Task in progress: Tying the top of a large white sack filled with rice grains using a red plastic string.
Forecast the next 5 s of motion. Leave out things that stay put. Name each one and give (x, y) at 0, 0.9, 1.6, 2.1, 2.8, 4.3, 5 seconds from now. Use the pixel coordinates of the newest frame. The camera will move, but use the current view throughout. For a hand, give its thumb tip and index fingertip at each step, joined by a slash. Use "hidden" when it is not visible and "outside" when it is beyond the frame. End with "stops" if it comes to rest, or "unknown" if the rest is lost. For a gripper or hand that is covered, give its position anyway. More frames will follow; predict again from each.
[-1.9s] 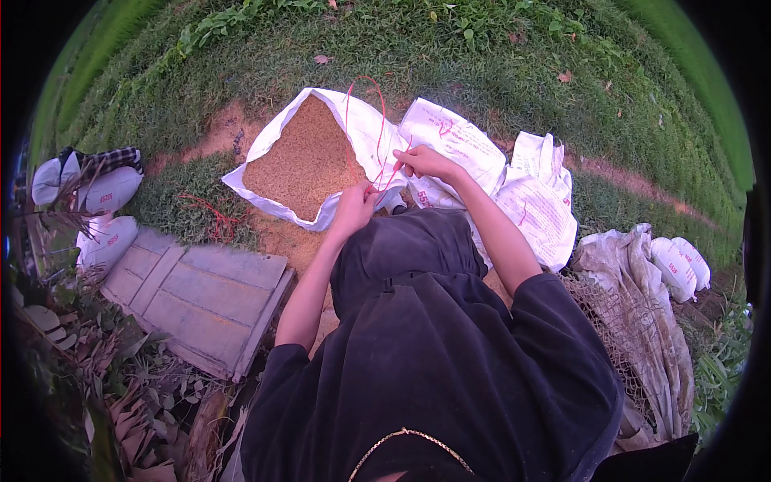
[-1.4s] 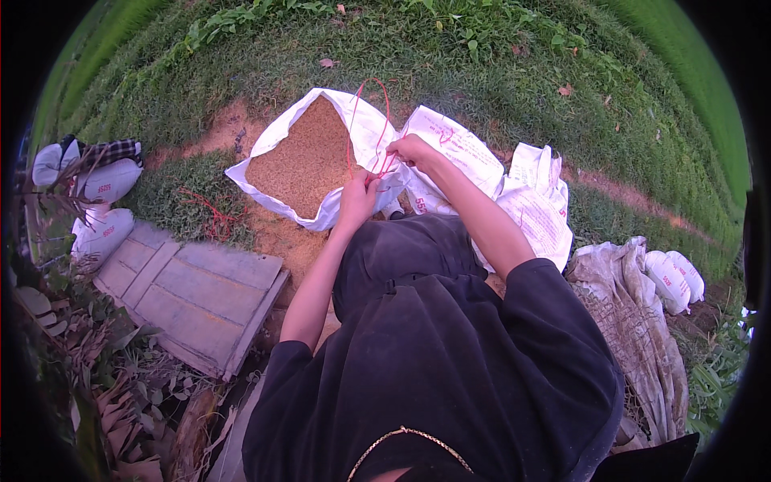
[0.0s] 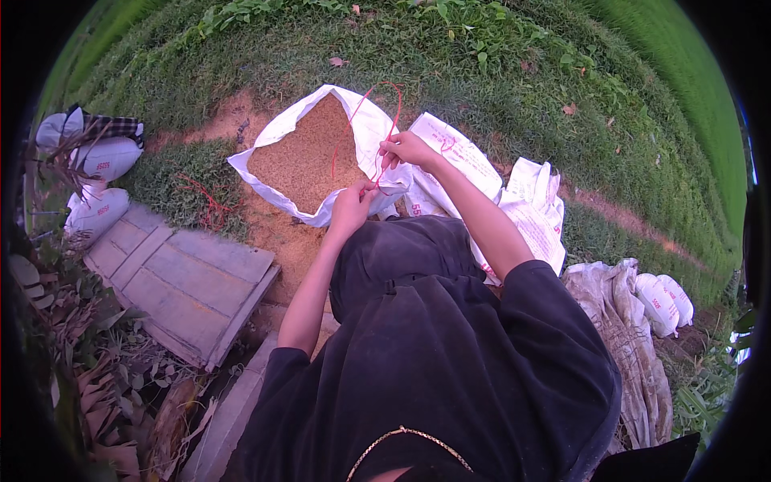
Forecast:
red plastic string: (389, 139) (396, 124) (382, 119) (378, 133) (371, 135) (396, 160) (403, 138)
left hand: (374, 193)/(371, 189) (363, 154)/(371, 162) (397, 157)/(392, 161) (370, 156)/(375, 167) (370, 156)/(369, 165) (361, 185)/(361, 199) (335, 187)/(312, 181)
right hand: (381, 142)/(381, 154) (396, 113)/(391, 130) (376, 120)/(379, 134) (403, 166)/(407, 162) (392, 171)/(393, 164) (393, 114)/(393, 123) (418, 113)/(414, 121)

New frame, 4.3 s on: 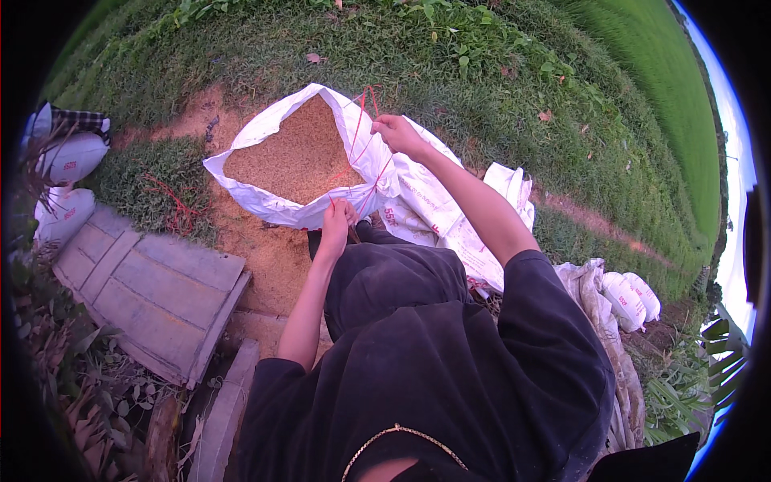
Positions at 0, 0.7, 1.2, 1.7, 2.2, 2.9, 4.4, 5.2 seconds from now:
red plastic string: (381, 172) (388, 149) (385, 140) (366, 149) (350, 157) (354, 151) (372, 169) (368, 163)
left hand: (344, 197)/(344, 213) (319, 202)/(296, 197) (386, 184)/(381, 177) (382, 170)/(373, 164) (373, 212)/(375, 196) (360, 219)/(369, 212) (405, 196)/(408, 189) (360, 160)/(363, 158)
right hand: (380, 123)/(378, 133) (405, 124)/(399, 132) (388, 117)/(383, 125) (407, 189)/(399, 193) (384, 217)/(377, 216) (377, 194)/(400, 188) (445, 195)/(445, 194) (388, 182)/(391, 177)

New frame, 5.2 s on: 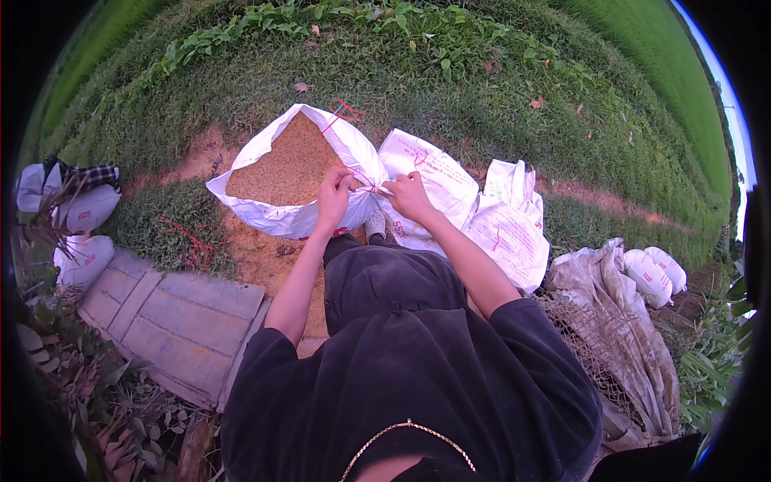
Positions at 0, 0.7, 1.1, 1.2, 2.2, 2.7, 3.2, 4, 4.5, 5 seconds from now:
red plastic string: (359, 181) (369, 182) (370, 183) (362, 181) (349, 161) (354, 155) (367, 163) (370, 174) stops
left hand: (350, 179)/(353, 176) (401, 211)/(404, 203) (412, 206)/(416, 196) (400, 172)/(403, 167) (346, 161)/(348, 162) (351, 159)/(349, 156) (366, 177)/(363, 172) (369, 185)/(367, 184) (364, 187)/(363, 188) (362, 195)/(360, 192)
right hand: (381, 195)/(384, 190) (444, 200)/(445, 199) (411, 172)/(408, 181) (424, 173)/(416, 180) (370, 185)/(372, 180) (369, 188)/(371, 182) (369, 185)/(372, 181) (372, 183)/(374, 179) (374, 192)/(373, 184) (375, 203)/(378, 198)

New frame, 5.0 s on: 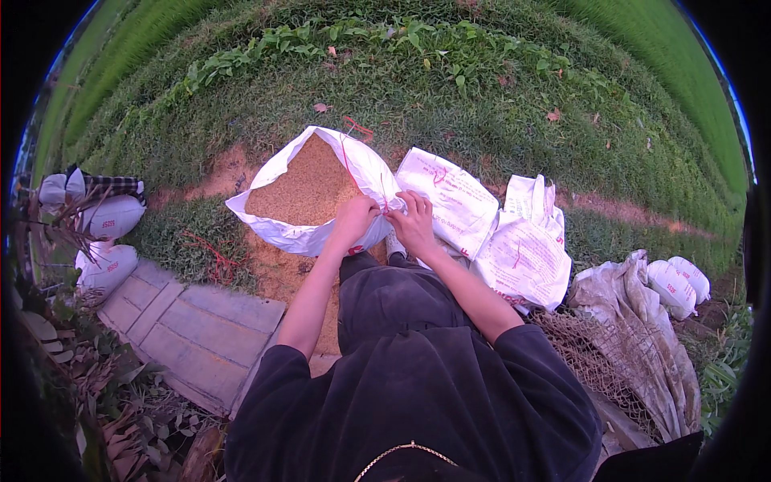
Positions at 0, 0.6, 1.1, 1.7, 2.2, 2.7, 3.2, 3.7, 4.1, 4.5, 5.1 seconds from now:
red plastic string: (382, 196) (383, 198) (382, 201) (386, 200) (386, 192) (381, 195) (382, 192) (394, 183) (381, 192) (384, 182) (387, 199)
left hand: (378, 213)/(375, 209) (378, 190)/(386, 180) (365, 187)/(366, 182) (388, 180)/(386, 171) (381, 205)/(380, 196) (360, 180)/(357, 172) (386, 183)/(374, 174) (377, 179)/(378, 175) (376, 170)/(376, 169) (379, 159)/(377, 158) (335, 126)/(330, 125)
right hand: (390, 220)/(393, 215) (394, 224)/(397, 220) (394, 225)/(401, 227) (409, 211)/(414, 208) (403, 208)/(410, 209) (387, 229)/(390, 214) (386, 212)/(391, 209) (386, 214)/(391, 214) (385, 216)/(390, 216) (397, 221)/(398, 215) unknown

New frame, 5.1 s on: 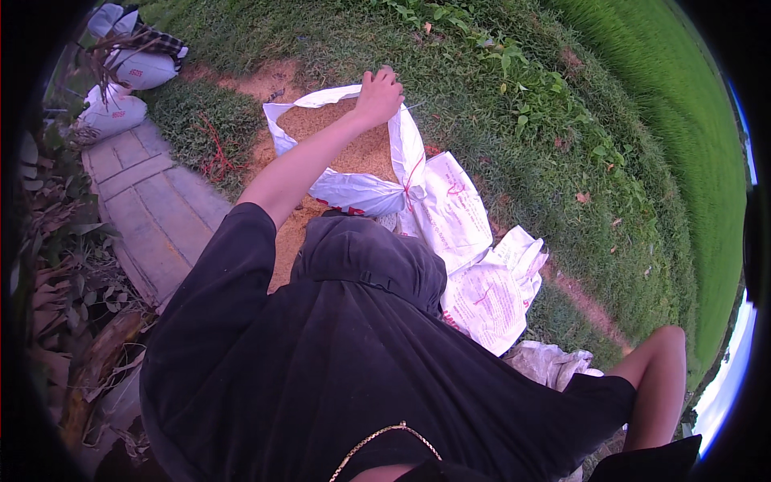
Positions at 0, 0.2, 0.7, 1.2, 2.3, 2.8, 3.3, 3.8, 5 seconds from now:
red plastic string: (407, 188) (407, 188) (407, 188) (407, 188) (452, 234) (427, 302) (384, 302) (434, 226) (432, 247)
metal sack needle: (413, 105) (413, 104) (413, 103) (452, 142) (382, 214) (344, 180) (364, 168) (351, 202) (304, 177)
left hand: (400, 96)/(395, 93) (407, 103)/(404, 95) (412, 106)/(412, 107) (444, 146)/(445, 140) (375, 215)/(374, 210) (345, 187)/(347, 185) (367, 172)/(369, 170) (349, 202)/(357, 203) (308, 185)/(312, 182)
right hand: (660, 454)/(684, 415) (650, 460)/(672, 421) outside/(627, 460) outside/(623, 453) (545, 254)/(541, 245) (510, 448)/(517, 447) (429, 433)/(426, 424) (408, 215)/(402, 202) (588, 331)/(594, 321)

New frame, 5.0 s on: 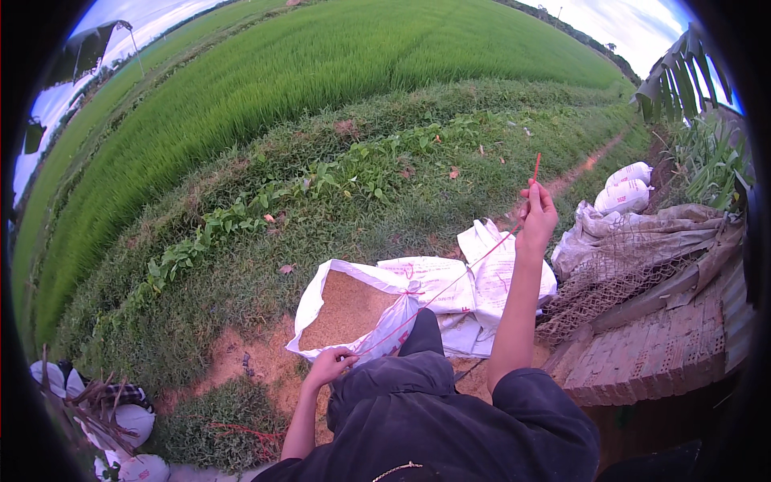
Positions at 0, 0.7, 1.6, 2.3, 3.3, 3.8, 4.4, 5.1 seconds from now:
red plastic string: (452, 284) (400, 255) (393, 281) (425, 285) (469, 278) (389, 309) (402, 305) (394, 357)
metal sack needle: (351, 357) (340, 279) (392, 271) (428, 276) (431, 320) (433, 306) (518, 311) (426, 323)
left hand: (357, 360)/(355, 359) (337, 290)/(343, 276) (389, 273)/(396, 264) (426, 277)/(432, 269) (434, 329)/(435, 318) (437, 330)/(437, 325) (387, 309)/(383, 310) (393, 313)/(388, 311)
right hand: (536, 186)/(531, 182) (406, 244)/(403, 245) (414, 267)/(413, 270) (449, 275)/(445, 278) (508, 224)/(504, 227) (436, 307)/(425, 323) (523, 321)/(527, 324) (438, 329)/(437, 329)

